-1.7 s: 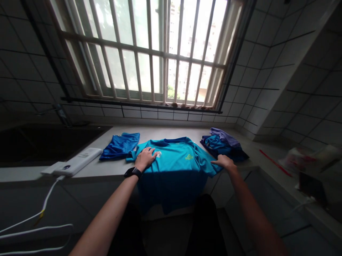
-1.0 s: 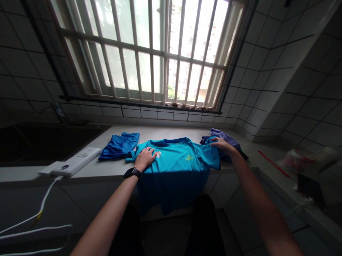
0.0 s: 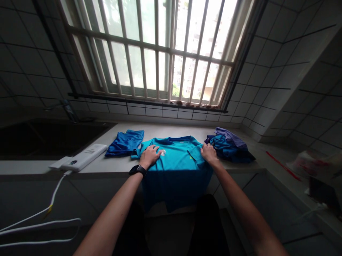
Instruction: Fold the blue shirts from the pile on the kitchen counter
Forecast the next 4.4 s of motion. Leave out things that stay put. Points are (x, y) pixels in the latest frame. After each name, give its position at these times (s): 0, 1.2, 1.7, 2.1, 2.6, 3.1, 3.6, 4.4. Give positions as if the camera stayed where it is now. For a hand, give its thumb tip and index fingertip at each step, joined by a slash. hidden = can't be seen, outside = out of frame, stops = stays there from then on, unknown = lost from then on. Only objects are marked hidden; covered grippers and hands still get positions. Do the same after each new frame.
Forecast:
left hand: (161, 150)/(159, 148) (150, 156)/(144, 155) unknown
right hand: (201, 148)/(202, 147) (190, 151)/(189, 147) stops

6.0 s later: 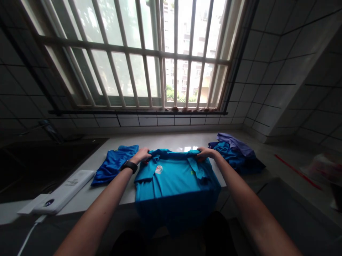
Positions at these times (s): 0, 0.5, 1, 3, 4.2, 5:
turquoise T-shirt: (176, 188) (178, 185) (179, 182) (175, 174) (181, 172) (177, 178)
left hand: (152, 156)/(151, 156) (147, 142)/(145, 141) (145, 188)/(153, 178) (159, 189)/(156, 176) (160, 156)/(157, 146) (171, 204)/(171, 186)
right hand: (195, 157)/(194, 155) (196, 148)/(195, 145) (210, 187)/(199, 176) (184, 179)/(181, 171) (207, 159)/(204, 150) (194, 172)/(183, 165)

